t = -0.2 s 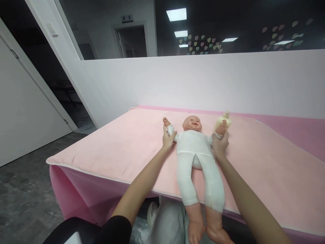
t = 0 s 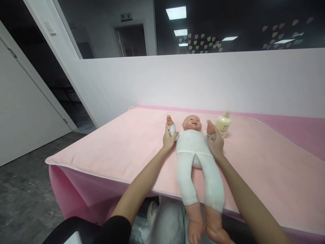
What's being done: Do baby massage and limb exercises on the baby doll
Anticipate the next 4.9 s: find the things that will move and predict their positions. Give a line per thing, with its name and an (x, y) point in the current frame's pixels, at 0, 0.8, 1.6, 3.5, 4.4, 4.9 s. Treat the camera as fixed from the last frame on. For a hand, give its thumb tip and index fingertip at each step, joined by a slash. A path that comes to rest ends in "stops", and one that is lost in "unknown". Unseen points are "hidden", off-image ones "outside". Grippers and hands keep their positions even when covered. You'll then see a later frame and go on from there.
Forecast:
left hand: (177, 132)/(166, 122) (182, 136)/(181, 125) (179, 132)/(173, 122) (171, 133)/(165, 123) (176, 136)/(178, 124) (168, 131)/(162, 127)
right hand: (210, 137)/(211, 125) (208, 141)/(202, 130) (211, 136)/(213, 132) (217, 136)/(231, 128) (209, 139)/(205, 129) (218, 137)/(221, 134)

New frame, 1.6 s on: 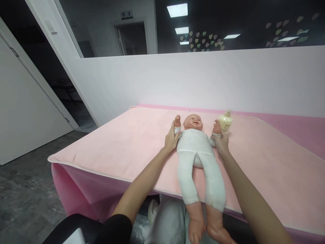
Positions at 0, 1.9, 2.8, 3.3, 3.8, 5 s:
left hand: (180, 132)/(174, 121) (172, 132)/(166, 122) (177, 136)/(179, 123) (169, 130)/(163, 126) unknown
right hand: (213, 135)/(214, 131) (218, 135)/(233, 127) (210, 139)/(206, 129) (219, 136)/(222, 133) (221, 136)/(231, 130) (210, 135)/(209, 131)

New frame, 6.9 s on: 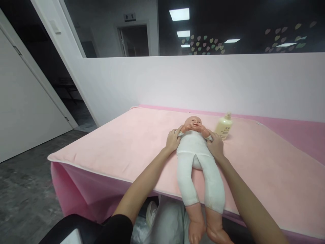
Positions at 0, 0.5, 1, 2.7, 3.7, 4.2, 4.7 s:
right hand: (210, 141)/(206, 130) (219, 138)/(222, 135) (222, 136)/(235, 129) (217, 137)/(221, 127) (220, 138)/(229, 137) unknown

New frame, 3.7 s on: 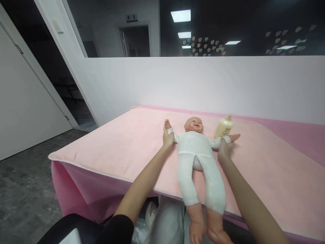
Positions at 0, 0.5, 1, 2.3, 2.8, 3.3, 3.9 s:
left hand: (172, 132)/(164, 124) (160, 131)/(148, 127) (177, 133)/(169, 125) unknown

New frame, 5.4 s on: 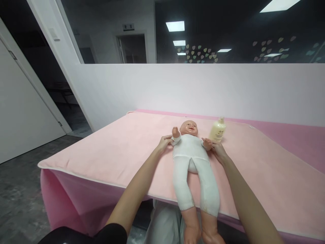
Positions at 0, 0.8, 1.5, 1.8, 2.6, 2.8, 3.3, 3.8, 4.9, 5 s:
right hand: (208, 146)/(204, 140) (204, 140)/(203, 143) (206, 146)/(204, 142) (207, 147)/(205, 142) (203, 140)/(204, 143) (204, 141)/(204, 141) (205, 148)/(205, 144) (205, 144)/(204, 141) stops

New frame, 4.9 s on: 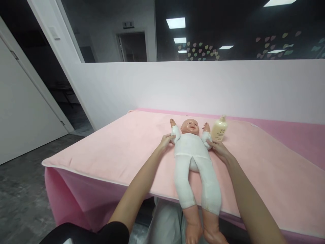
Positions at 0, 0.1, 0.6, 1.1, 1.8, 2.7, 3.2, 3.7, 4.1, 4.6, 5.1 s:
left hand: (176, 136)/(176, 137) (176, 137)/(177, 137) (173, 145)/(175, 142) (175, 142)/(177, 139) (177, 135)/(174, 141) (176, 135)/(174, 141) (179, 140)/(179, 140) (172, 145)/(178, 141) (176, 140)/(178, 140) (176, 134)/(177, 135) (176, 134)/(178, 135)
right hand: (207, 141)/(205, 140) (207, 142)/(205, 141) (210, 148)/(208, 145) (211, 146)/(208, 140) (206, 138)/(205, 139) (206, 138)/(205, 140) (208, 140)/(206, 139) (211, 150)/(208, 145) (209, 146)/(206, 141) (206, 140)/(205, 141) (206, 139)/(205, 142)

